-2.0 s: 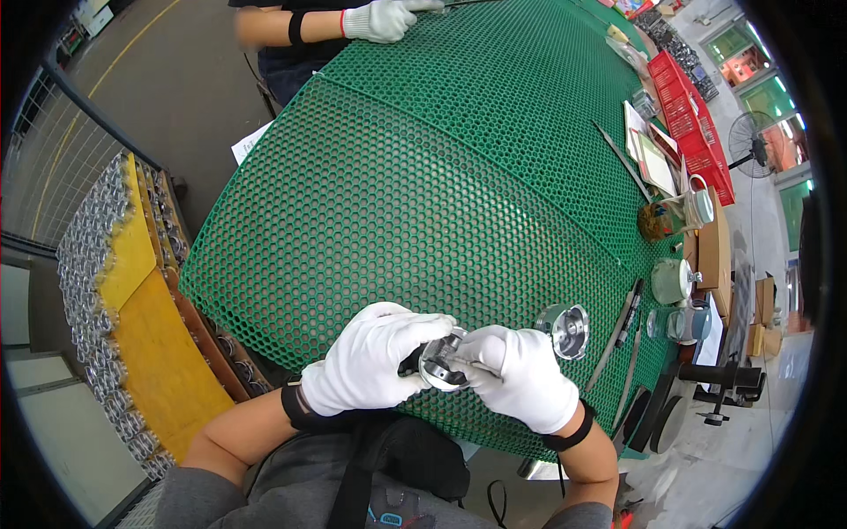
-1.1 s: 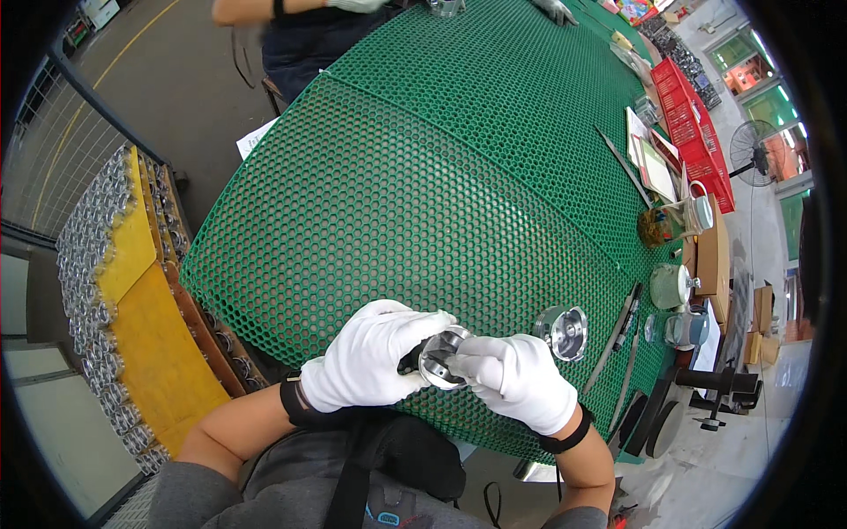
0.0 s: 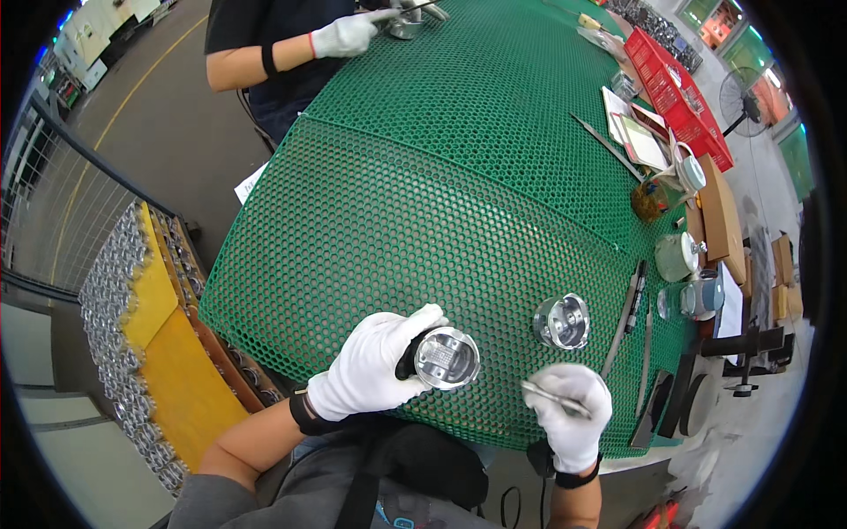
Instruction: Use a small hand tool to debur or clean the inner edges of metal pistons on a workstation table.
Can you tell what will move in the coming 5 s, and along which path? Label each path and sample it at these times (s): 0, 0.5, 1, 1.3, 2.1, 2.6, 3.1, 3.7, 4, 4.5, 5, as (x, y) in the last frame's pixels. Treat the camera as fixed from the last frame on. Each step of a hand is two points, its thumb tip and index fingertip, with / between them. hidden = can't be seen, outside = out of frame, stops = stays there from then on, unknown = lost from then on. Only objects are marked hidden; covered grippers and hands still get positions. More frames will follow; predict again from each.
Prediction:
shiny metal piston: (446, 358) (469, 125) (469, 114) (469, 114) (469, 114) (469, 114) (469, 114) (469, 114) (469, 114) (469, 114) hidden
shiny metal piston: (562, 321) (562, 321) (559, 320) (445, 316) (423, 328) (419, 329) (417, 332) (420, 335) (424, 337) (427, 341) (421, 349)
small metal deburring tool: (556, 399) (540, 412) (547, 410) (543, 393) (448, 360) (453, 348) (454, 334) (455, 341) (461, 332) (455, 340) (464, 356)
left hand: (426, 376)/(441, 314) (463, 152)/(458, 105) (528, 340)/(571, 302) (444, 351)/(441, 265) (429, 361)/(415, 282) (432, 358)/(411, 281) (440, 356)/(416, 284) (436, 360)/(420, 288) (427, 361)/(424, 290) (425, 365)/(425, 294) (409, 362)/(434, 301)
right hand: (517, 400)/(544, 389) (523, 412)/(533, 405) (529, 413)/(541, 405) (519, 398)/(533, 386) (432, 358)/(431, 345) (438, 347)/(434, 331) (445, 342)/(439, 332) (443, 350)/(440, 340) (450, 341)/(447, 329) (452, 338)/(438, 325) (463, 352)/(446, 342)

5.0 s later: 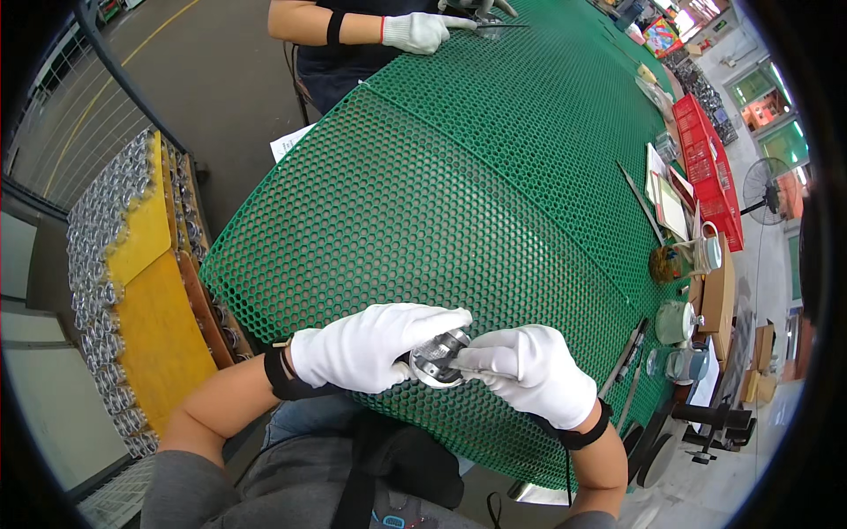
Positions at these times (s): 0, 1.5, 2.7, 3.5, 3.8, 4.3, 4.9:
shiny metal piston: (439, 358) (435, 359) (547, 212) (636, 178) (636, 178) (593, 145) (595, 133)
small metal deburring tool: (479, 373) (455, 373) (554, 386) (573, 359) (581, 346) (581, 346) hidden
left hand: (418, 366)/(463, 313) (411, 365)/(463, 319) (531, 237)/(550, 198) (318, 289)/(337, 238) (316, 286)/(353, 256) (315, 324)/(353, 300) (312, 337)/(346, 311)
right hand: (476, 368)/(464, 356) (461, 377)/(457, 360) (546, 402)/(565, 380) (551, 380)/(582, 352) (484, 429)/(511, 371) (565, 164)/(580, 161) (506, 224)/(520, 203)

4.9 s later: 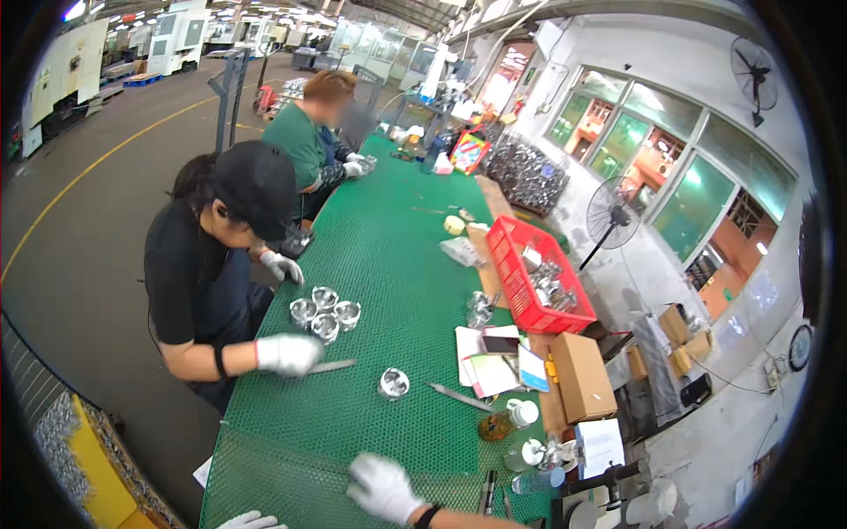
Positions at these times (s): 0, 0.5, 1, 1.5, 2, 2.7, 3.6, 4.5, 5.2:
right hand: (352, 481)/(356, 465) (346, 516)/(347, 491) (347, 512)/(350, 487) (336, 504)/(337, 479) (350, 506)/(352, 482) (277, 517)/(279, 485) (120, 499)/(120, 503) unknown

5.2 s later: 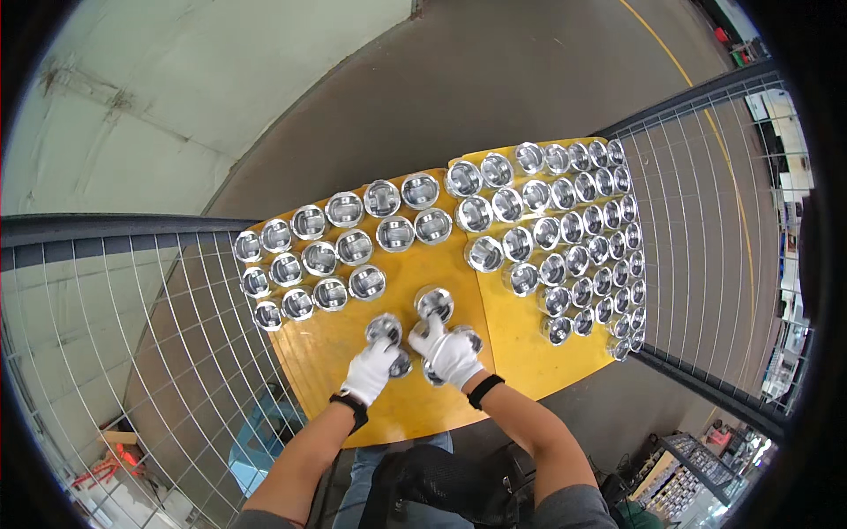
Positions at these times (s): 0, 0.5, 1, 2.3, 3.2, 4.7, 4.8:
pair of metal pistons: (389, 344) (331, 381) (326, 372) stops
bunch of four metal pistons: (443, 337) (406, 346) stops
bunch of metal pistons: (494, 230) (494, 230) (490, 228) (474, 358) (436, 397) stops
bunch of three metal pistons: (397, 245) (397, 245) (401, 243) (406, 284) (400, 297) stops
left hand: (387, 360)/(393, 357) (324, 394)/(328, 388) (394, 285)/(405, 259) (413, 300)/(414, 301) (449, 193)/(473, 179) (382, 370)/(388, 338) (388, 388)/(395, 357)
right hand: (430, 350)/(418, 335) (425, 324)/(417, 314) (491, 240)/(483, 222) (470, 375)/(472, 372) (449, 417)/(443, 403) (444, 477)/(444, 472) (451, 481)/(451, 476)

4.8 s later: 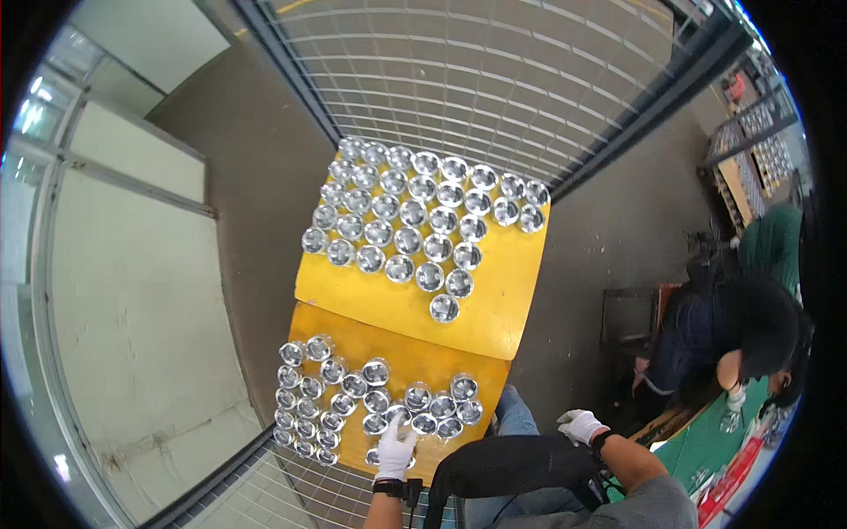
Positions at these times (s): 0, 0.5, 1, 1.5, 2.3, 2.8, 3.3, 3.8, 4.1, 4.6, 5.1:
yellow board loaded with pistons: (417, 241) (417, 241) (419, 235) (421, 232) (420, 228) (410, 243) (406, 254) (413, 243) (411, 244) (397, 248) (392, 250)
left hand: (413, 431)/(398, 412) (342, 343)/(328, 333) (294, 253)/(305, 261) (303, 232)/(307, 247) (295, 241)/(299, 255) (386, 351)/(397, 350) (385, 356)/(396, 356) (399, 345)/(406, 343) (387, 354)/(394, 346) (381, 348)/(386, 343) (359, 358)/(362, 348)
right hand: (556, 429)/(558, 423) (572, 289)/(572, 291) (551, 235)/(548, 233) (557, 219)/(547, 221) (553, 230)/(548, 227) (503, 171)/(502, 171) (474, 172)/(473, 189) (482, 165)/(475, 176) (478, 173)/(470, 183) (484, 184)/(474, 192) (469, 206)/(456, 212)

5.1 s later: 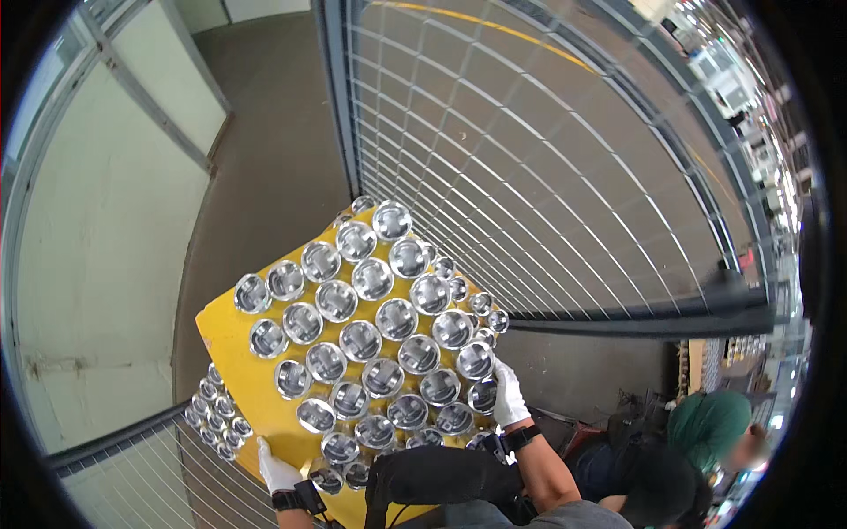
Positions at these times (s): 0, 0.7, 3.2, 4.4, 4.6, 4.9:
yellow board loaded with pistons: (357, 364) (355, 349) (516, 423) (573, 413) (577, 431) (577, 431)
left hand: (256, 439)/(271, 429) (253, 427)/(268, 416) (430, 384)/(430, 386) (515, 389)/(499, 388) (520, 387)/(508, 385) (448, 384)/(444, 377)
right hand: (493, 360)/(476, 354) (477, 355)/(464, 358) (487, 510)/(488, 501) (521, 519)/(532, 523) outside outside/(558, 521)

